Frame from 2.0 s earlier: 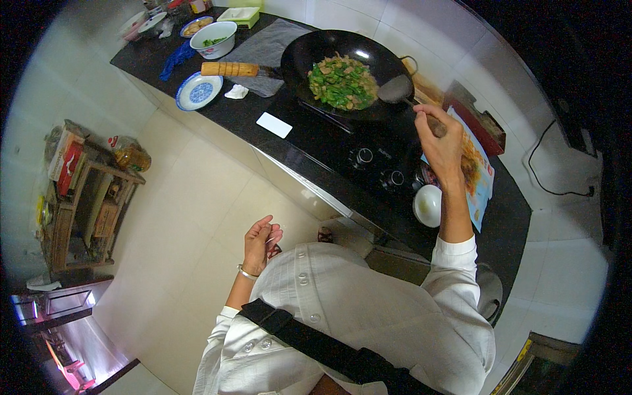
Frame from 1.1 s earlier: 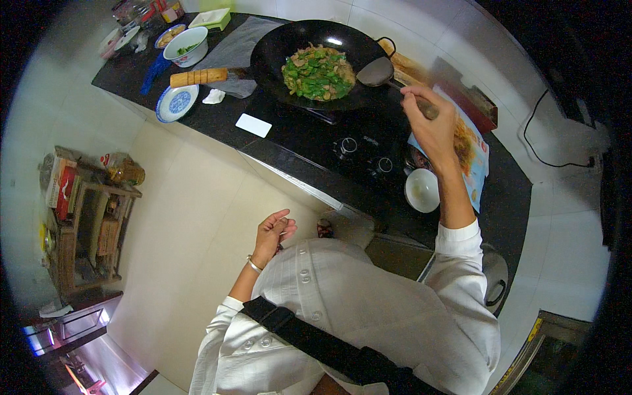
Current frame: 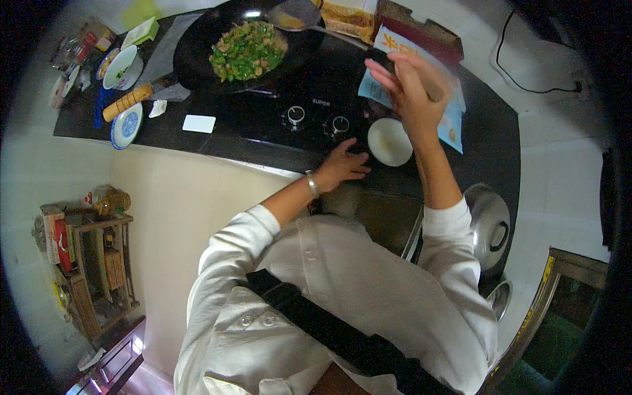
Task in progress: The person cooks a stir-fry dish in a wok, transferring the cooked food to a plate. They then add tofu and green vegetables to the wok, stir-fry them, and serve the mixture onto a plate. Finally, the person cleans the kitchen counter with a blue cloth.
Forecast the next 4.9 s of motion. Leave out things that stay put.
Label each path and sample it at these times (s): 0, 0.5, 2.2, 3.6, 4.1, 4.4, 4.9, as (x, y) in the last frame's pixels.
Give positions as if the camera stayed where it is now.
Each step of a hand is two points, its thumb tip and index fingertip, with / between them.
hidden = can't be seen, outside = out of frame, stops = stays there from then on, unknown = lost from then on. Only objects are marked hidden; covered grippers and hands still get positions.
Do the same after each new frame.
metal spatula with dark handle: (355, 42) (354, 46) (281, 75) (304, 67) (287, 66) (292, 61) (299, 68)
small white bowl: (390, 141) (389, 160) (197, 66) (136, 185) (141, 211) (131, 220) (135, 221)
left hand: (364, 156)/(354, 141) (379, 167)/(377, 152) (194, 70)/(207, 71) (147, 192)/(146, 173) (143, 212)/(154, 194) (140, 220)/(141, 203) (132, 225)/(151, 205)
right hand: (405, 63)/(393, 58) (404, 64)/(392, 62) (344, 144)/(333, 138) (342, 96)/(335, 86) (318, 100)/(308, 92) (325, 94)/(315, 84) (336, 88)/(327, 79)

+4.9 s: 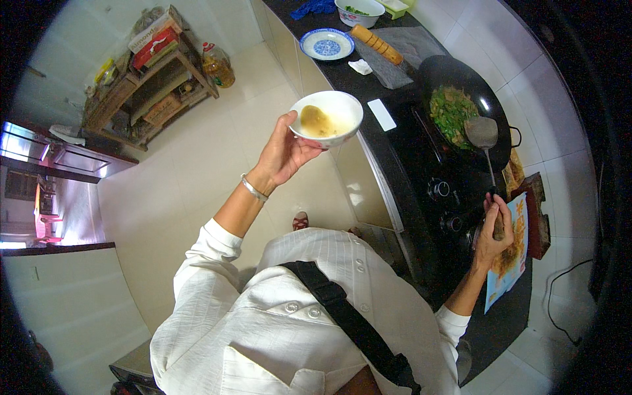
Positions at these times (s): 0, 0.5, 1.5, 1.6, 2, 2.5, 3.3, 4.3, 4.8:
metal spatula with dark handle: (491, 173) (492, 172) hidden hidden hidden hidden hidden (476, 135) (479, 136)
small white bowl: (326, 118) (316, 114) (432, 156) (438, 147) (456, 110) (332, 81) (150, 370) outside outside
left hand: (293, 111)/(315, 118) (292, 120)/(299, 112) (274, 226)/(264, 80) (275, 233)/(268, 85) (271, 248)/(277, 120) (162, 272)/(187, 163) (162, 353)/(160, 349) outside outside
right hand: (495, 205)/(496, 195) (495, 206)/(496, 197) (494, 211)/(496, 201) (493, 209)/(495, 200) (494, 202)/(498, 193) (499, 180)/(503, 168) (473, 135)/(473, 128) (485, 134)/(486, 126) (489, 140)/(485, 131)

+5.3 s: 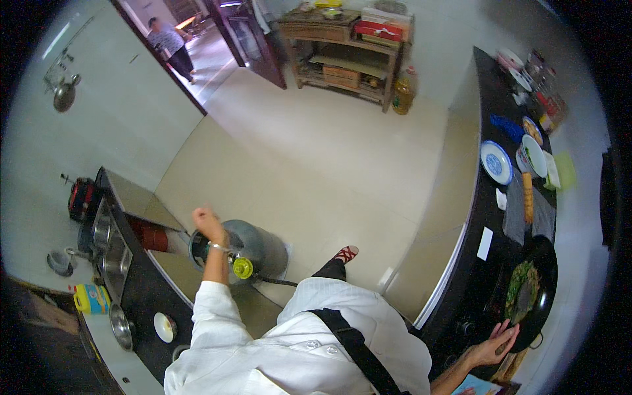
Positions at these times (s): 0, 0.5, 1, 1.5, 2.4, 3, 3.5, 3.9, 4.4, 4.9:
metal spatula with dark handle: (517, 314) (523, 324) (536, 326) (526, 342) (538, 318) (523, 328) (524, 345) (548, 308) (539, 310) (532, 342)
left hand: (206, 206)/(207, 214) (398, 220)/(388, 234) (405, 231)/(399, 243) (397, 229)/(392, 240) (392, 235)/(387, 245) (393, 238)/(389, 249) (392, 234)/(387, 245) (391, 237)/(387, 247) (392, 237)/(386, 248) (397, 242)/(392, 252)
right hand: (513, 331)/(517, 325) (527, 351)/(526, 345) (556, 336)/(551, 336) (546, 351)/(541, 350) (533, 350)/(536, 344) (542, 355)/(538, 352) (546, 360)/(541, 358) (550, 325)/(547, 322) (554, 335)/(550, 331) (537, 364)/(537, 360)

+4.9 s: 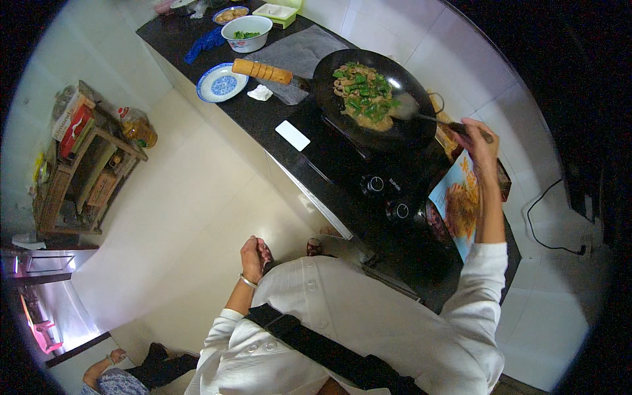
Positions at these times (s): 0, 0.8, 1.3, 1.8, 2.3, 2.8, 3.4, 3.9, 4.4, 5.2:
metal spatula with dark handle: (437, 120) (397, 111) (416, 135) (435, 134) (402, 116) (433, 122) (458, 143) (460, 125) (404, 120) (448, 147)
blue and white patterned plate: (222, 83) (222, 83) (222, 84) (216, 87) (206, 139) (297, 164) (386, 117) (373, 116) (309, 148) (359, 125)
left hand: (252, 235)/(261, 244) (217, 120)/(225, 122) (214, 97)/(214, 106) (209, 105)/(209, 102) (181, 161)/(190, 158) (241, 190)/(251, 179) (357, 116)/(358, 117) (336, 125)/(338, 121) (260, 173)/(265, 162) (327, 131)/(329, 127)
right hand: (469, 122)/(463, 120) (425, 159)/(417, 149) (481, 119)/(472, 123) (487, 125)/(481, 131) (439, 142)/(433, 137) (478, 151)/(471, 146) (499, 189)/(490, 183) (498, 147)/(490, 142) (440, 131)/(432, 129) (499, 198)/(488, 191)

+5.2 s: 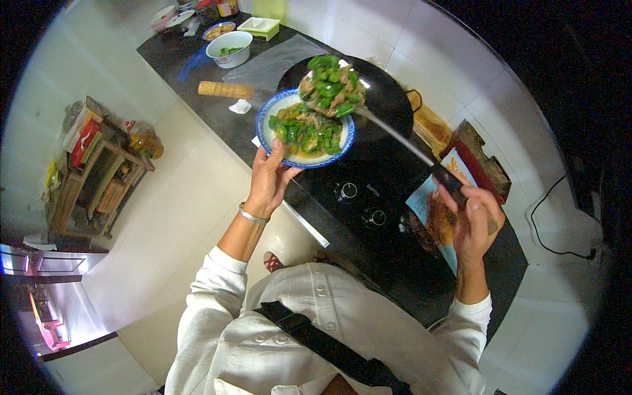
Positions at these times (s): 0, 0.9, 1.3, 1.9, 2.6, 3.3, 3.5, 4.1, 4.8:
metal spatula with dark handle: (405, 142) (420, 131) (368, 96) (424, 97) (373, 110) (345, 202) (324, 223) (350, 186) (351, 116)
blue and white patterned plate: (305, 129) (280, 153) (255, 174) (254, 176) (255, 174) (248, 175) (247, 173) stops
left hand: (278, 139)/(287, 135) (249, 172)/(261, 162) (227, 197)/(241, 183) (225, 201)/(238, 187) (224, 196)/(238, 183) (216, 188)/(237, 177) (216, 187)/(235, 176) (215, 186)/(231, 173) (207, 197)/(223, 180)
right hand: (474, 197)/(461, 190) (451, 126)/(445, 126) (385, 116)/(378, 110) (454, 76)/(449, 79) (432, 134)/(426, 126) (456, 268)/(445, 253) (424, 304)/(411, 294) (436, 285)/(426, 275) (410, 100)/(403, 104)

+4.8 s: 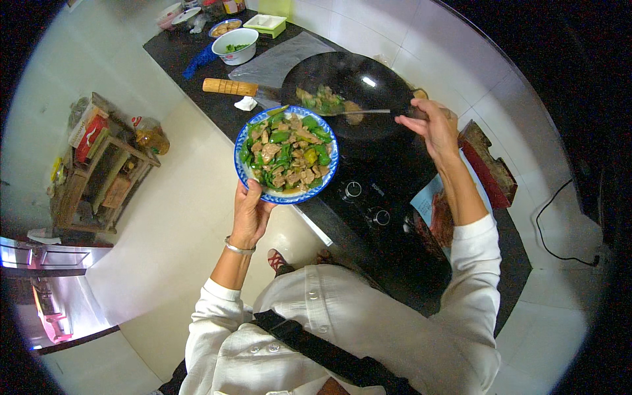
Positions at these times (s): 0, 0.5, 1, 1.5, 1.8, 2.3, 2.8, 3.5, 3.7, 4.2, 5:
metal spatula with dark handle: (375, 112) (384, 111) (382, 108) (383, 157) (372, 160) (349, 155) (387, 132) (392, 172) (399, 165) (409, 145) (395, 114)
blue and white patterned plate: (286, 155) (283, 155) (283, 151) (285, 153) (285, 151) (288, 151) (288, 151) (285, 151) (284, 151) (285, 151) (260, 173)
left hand: (250, 178)/(261, 164) (251, 176)/(261, 165) (255, 169)/(266, 159) (253, 166)/(268, 155) (253, 166)/(267, 154) (255, 165)/(268, 155) (256, 165)/(267, 155) (254, 169)/(268, 155) (254, 170)/(268, 156) (253, 170)/(268, 157) (235, 193)/(246, 180)
right hand: (423, 100)/(417, 103) (428, 112)/(422, 110) (444, 135)/(437, 130) (465, 219)/(457, 212) (424, 253)/(417, 247) (396, 246)/(389, 232) (443, 218)/(438, 208) (447, 245)/(444, 238) (450, 240)/(447, 235) (487, 198)/(477, 191) (433, 93)/(428, 96)

